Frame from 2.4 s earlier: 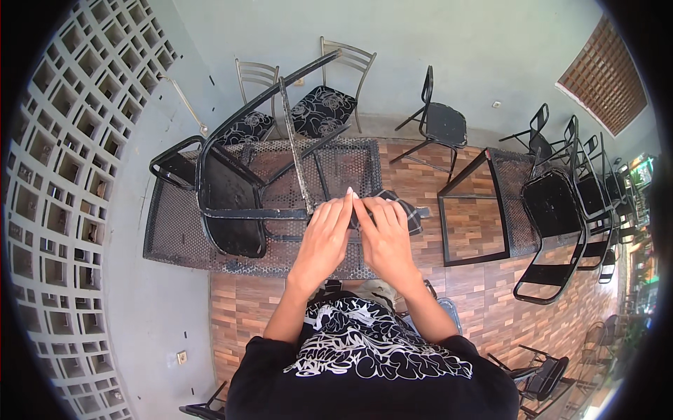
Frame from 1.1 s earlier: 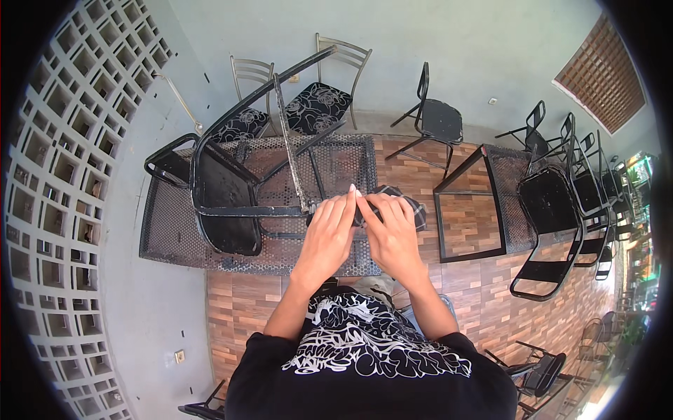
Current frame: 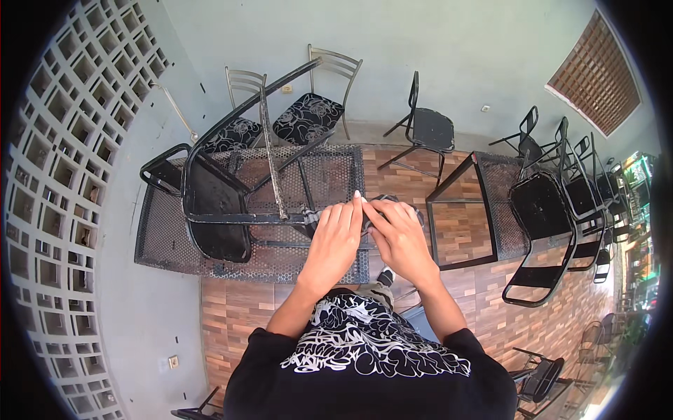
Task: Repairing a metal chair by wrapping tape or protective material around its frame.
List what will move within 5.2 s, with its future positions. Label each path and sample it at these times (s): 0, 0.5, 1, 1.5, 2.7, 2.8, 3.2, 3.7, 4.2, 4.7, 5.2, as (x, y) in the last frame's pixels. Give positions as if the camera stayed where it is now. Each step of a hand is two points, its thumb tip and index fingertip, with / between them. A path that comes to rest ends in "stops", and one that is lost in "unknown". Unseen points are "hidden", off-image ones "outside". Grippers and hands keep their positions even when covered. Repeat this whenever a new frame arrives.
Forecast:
black and grey plaid cloth: (368, 214) (354, 214) (348, 215) (361, 214) (346, 213) (352, 213) (369, 213) (367, 214) (344, 213) (354, 214) (366, 216)
left hand: (353, 230)/(355, 194) (338, 235)/(337, 193) (327, 234)/(325, 193) (350, 234)/(348, 194) (325, 229)/(326, 193) (331, 229)/(333, 193) (358, 230)/(360, 195) (358, 233)/(359, 196) (323, 232)/(326, 196) (339, 231)/(341, 197) (355, 235)/(358, 195)
right hand: (374, 231)/(365, 203) (355, 230)/(343, 204) (344, 231)/(332, 203) (371, 233)/(358, 204) (346, 230)/(335, 202) (354, 230)/(341, 203) (380, 230)/(369, 202) (379, 230)/(367, 204) (346, 231)/(333, 205) (363, 232)/(350, 204) (377, 233)/(365, 206)

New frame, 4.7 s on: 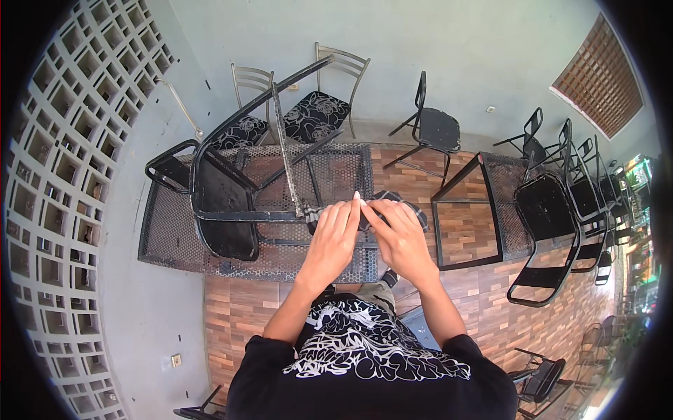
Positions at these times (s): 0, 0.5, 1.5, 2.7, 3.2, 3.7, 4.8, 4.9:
black and grey plaid cloth: (368, 213) (380, 215) (367, 214) (366, 214) (365, 214) (382, 214) (364, 214) (371, 214)
left hand: (353, 230)/(356, 196) (368, 234)/(373, 194) (344, 233)/(347, 193) (345, 235)/(348, 194) (349, 234)/(352, 196) (374, 235)/(378, 197) (344, 237)/(348, 197) (351, 235)/(355, 196)
right hand: (377, 231)/(366, 203) (391, 233)/(380, 205) (364, 232)/(353, 205) (365, 231)/(351, 205) (369, 231)/(356, 205) (395, 233)/(384, 207) (365, 232)/(352, 207) (373, 235)/(360, 206)

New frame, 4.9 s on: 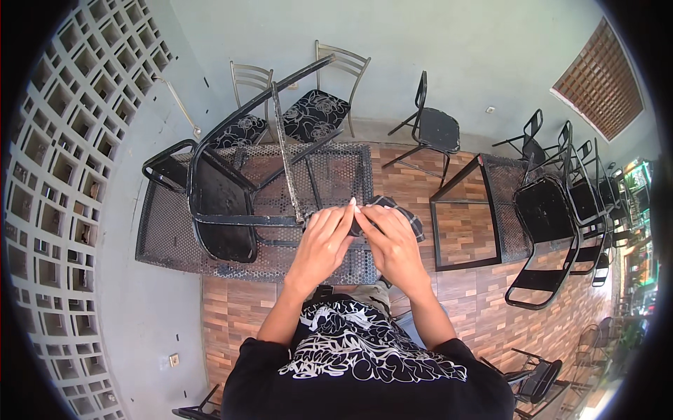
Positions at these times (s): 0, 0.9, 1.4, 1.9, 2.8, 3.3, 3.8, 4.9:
left hand: (349, 239)/(354, 200) (371, 240)/(376, 199) (341, 237)/(345, 198) (366, 236)/(369, 198) (349, 241)/(352, 203) (343, 240)/(347, 199) (341, 241)/(346, 201) (343, 236)/(344, 195)
right hand: (372, 239)/(360, 211) (392, 235)/(380, 210) (362, 234)/(350, 208) (385, 233)/(375, 209) (372, 239)/(355, 213) (366, 239)/(352, 210) (365, 240)/(351, 212) (361, 233)/(348, 208)

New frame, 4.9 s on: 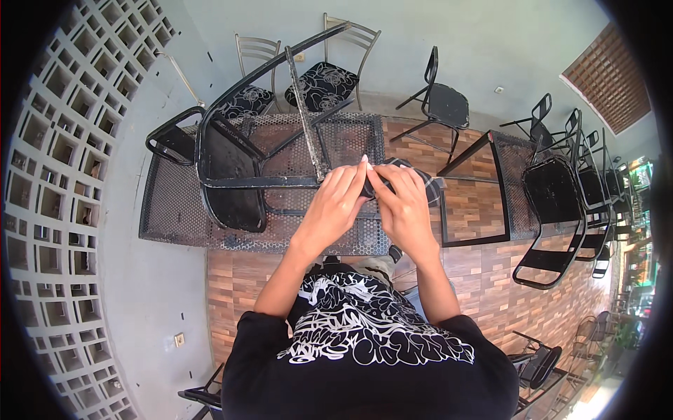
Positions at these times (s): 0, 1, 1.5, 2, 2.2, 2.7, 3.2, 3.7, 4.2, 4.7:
black and grey plaid cloth: (385, 182) (389, 182) (383, 179) (396, 183) (395, 183) (387, 182) (386, 182) (394, 183) (385, 181) (404, 183)
left hand: (363, 200)/(366, 156) (379, 200)/(383, 157) (362, 198)/(366, 155) (386, 201)/(392, 159) (386, 201)/(391, 158) (368, 201)/(366, 158) (377, 200)/(378, 158) (385, 203)/(389, 159) (359, 202)/(364, 156) (390, 198)/(399, 159)
right hand: (382, 197)/(370, 169) (398, 196)/(390, 169) (381, 195)/(372, 168) (405, 197)/(400, 169) (404, 198)/(398, 170) (380, 196)/(371, 172) (394, 195)/(386, 169) (404, 197)/(395, 171) (380, 196)/(370, 169) (420, 197)/(408, 171)

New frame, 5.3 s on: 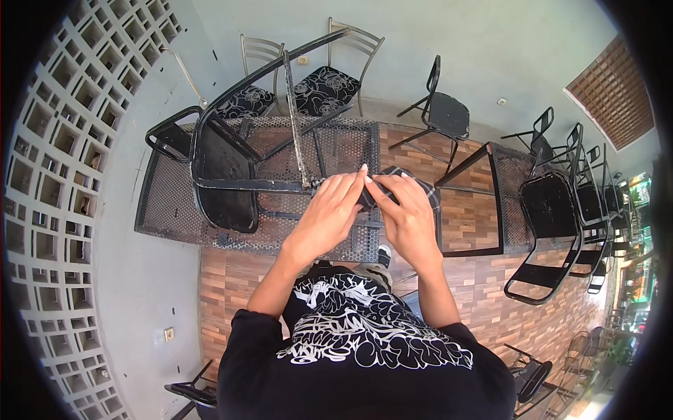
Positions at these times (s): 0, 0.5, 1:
black and grey plaid cloth: (376, 189) (374, 189) (391, 190)
left hand: (355, 207)/(364, 166) (334, 204)/(352, 167) (371, 205)/(388, 167)
right hand: (385, 204)/(370, 179) (371, 206)/(358, 180) (404, 207)/(394, 182)

